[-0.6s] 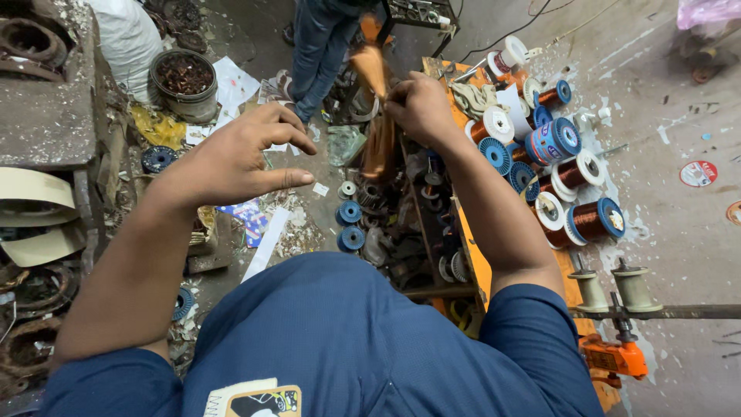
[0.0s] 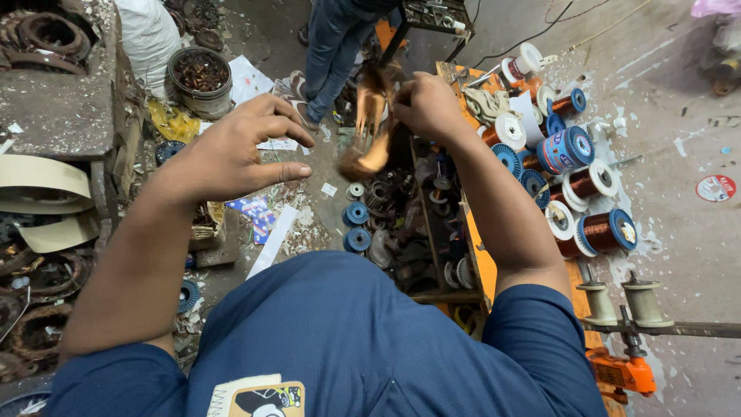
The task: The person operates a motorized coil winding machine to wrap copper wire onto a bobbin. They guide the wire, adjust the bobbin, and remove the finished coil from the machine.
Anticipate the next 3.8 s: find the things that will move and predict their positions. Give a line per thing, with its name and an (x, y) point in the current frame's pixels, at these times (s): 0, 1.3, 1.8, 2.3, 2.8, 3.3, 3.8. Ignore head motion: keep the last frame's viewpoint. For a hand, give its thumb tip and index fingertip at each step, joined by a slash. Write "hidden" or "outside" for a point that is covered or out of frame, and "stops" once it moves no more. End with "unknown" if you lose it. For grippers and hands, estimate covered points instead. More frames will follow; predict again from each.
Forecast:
copper wire coil bundle: (370, 120) (374, 109) (360, 141) (363, 144) (370, 200) (361, 192) (369, 122)
left hand: (307, 178)/(309, 147) outside outside outside (331, 195)/(332, 167) (330, 204)/(324, 202) (321, 134)/(324, 136)
right hand: (395, 107)/(400, 103) (401, 97)/(407, 98) (392, 109)/(397, 107) (374, 123)/(383, 118) (359, 181)/(361, 182) (390, 201)/(390, 203) (420, 108)/(414, 120)

